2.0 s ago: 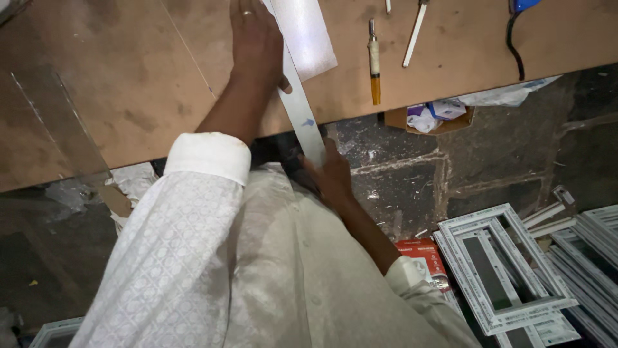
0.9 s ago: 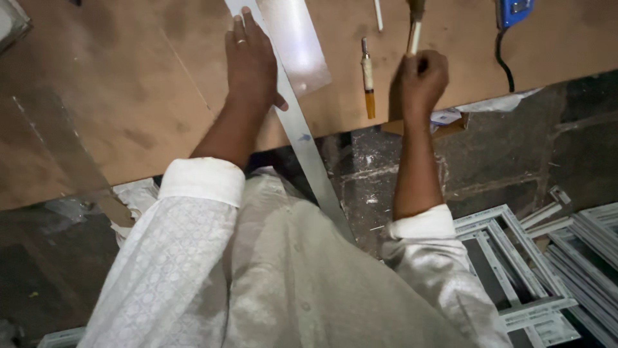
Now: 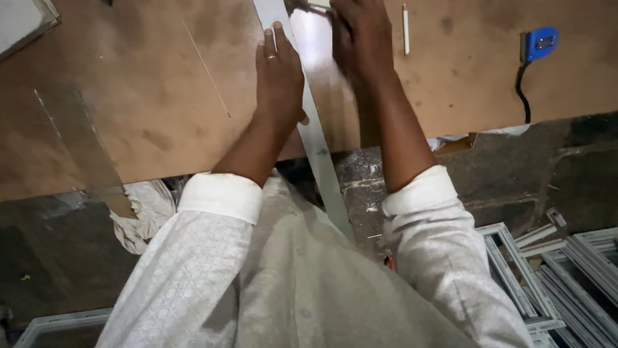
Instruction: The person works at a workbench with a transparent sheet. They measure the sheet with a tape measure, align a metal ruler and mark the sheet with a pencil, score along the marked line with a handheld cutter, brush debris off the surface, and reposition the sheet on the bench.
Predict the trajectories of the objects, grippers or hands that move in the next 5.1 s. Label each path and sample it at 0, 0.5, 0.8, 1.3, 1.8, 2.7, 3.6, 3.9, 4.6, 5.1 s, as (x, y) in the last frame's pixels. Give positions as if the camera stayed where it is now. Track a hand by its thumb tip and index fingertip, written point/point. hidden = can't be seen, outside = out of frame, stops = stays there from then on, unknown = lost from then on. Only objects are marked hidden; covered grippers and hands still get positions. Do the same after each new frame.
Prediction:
small white-handled brush: (319, 7) (324, 31) (327, 44) (344, 112) (360, 112) (335, 78) outside (319, 34) (470, 55) (465, 57)
right hand: (334, 14)/(333, 5) (336, 7)/(335, 2) (347, 49)/(342, 38) (366, 125)/(357, 109) (371, 124)/(372, 112) (354, 93)/(348, 77) outside (337, 51)/(335, 41) (456, 81)/(463, 75) (446, 76)/(461, 69)

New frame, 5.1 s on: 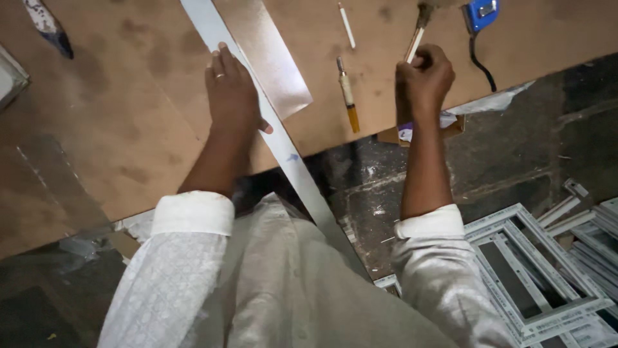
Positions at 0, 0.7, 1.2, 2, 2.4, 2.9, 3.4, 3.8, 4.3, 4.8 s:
glass cutter with amber handle: (348, 95) (348, 95) (342, 78) (377, 141) (372, 138) (291, 51) (247, 0) outside outside outside
right hand: (403, 63)/(416, 53) (348, 27)/(358, 26) (347, 94)/(346, 72) (373, 137)/(364, 119) (368, 130)/(358, 115) (276, 34)/(265, 29) outside stops

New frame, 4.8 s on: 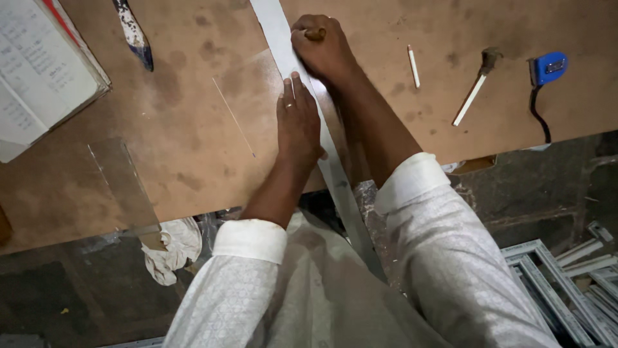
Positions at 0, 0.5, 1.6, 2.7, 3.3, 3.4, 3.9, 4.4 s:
long metal ruler: (330, 166) (330, 164) (332, 168) (333, 170) (329, 158) (327, 159) (320, 133) (438, 103)
glass cutter with amber handle: (311, 34) (307, 44) (318, 92) (376, 174) (470, 110) (481, 107) (488, 113) (488, 113)
left hand: (321, 157)/(301, 87) (323, 159)/(301, 86) (321, 159)/(301, 83) (316, 155)/(294, 81) (319, 151)/(290, 94) (317, 152)/(287, 106) (276, 224)/(261, 207) (324, 219)/(301, 180)
right hand: (299, 34)/(296, 33) (297, 38)/(294, 35) (306, 90)/(307, 85) (360, 166)/(355, 157) (481, 118)/(484, 98) (474, 122)/(484, 102) (345, 232)/(359, 210) (417, 188)/(438, 175)

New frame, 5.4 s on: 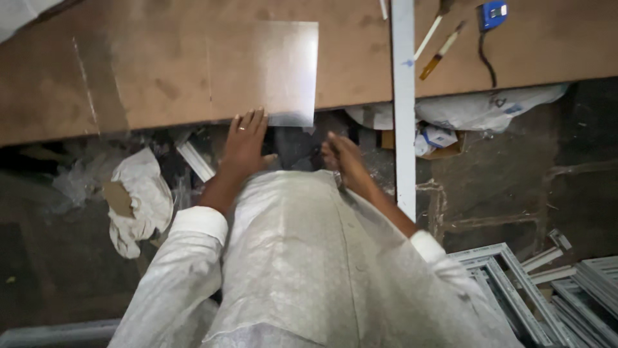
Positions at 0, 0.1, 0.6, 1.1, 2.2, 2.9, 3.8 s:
transparent sheet: (263, 73) (265, 75) (272, 84) (263, 103) (265, 98) (253, 93) (253, 93)
glass cutter with amber handle: (442, 51) (442, 51) (442, 51) (442, 51) (442, 51) (444, 44) (383, 74)
left hand: (274, 155)/(263, 113) (269, 151)/(253, 125) (284, 155)/(283, 152) (250, 160)/(254, 163) (241, 152)/(245, 150) (242, 152)/(247, 152) (288, 177)/(285, 171)
right hand: (330, 135)/(327, 139) (318, 129)/(316, 132) (306, 137)/(305, 138) (287, 151)/(290, 150) (358, 124)/(357, 130) (437, 46)/(448, 46) (383, 70)/(378, 78)

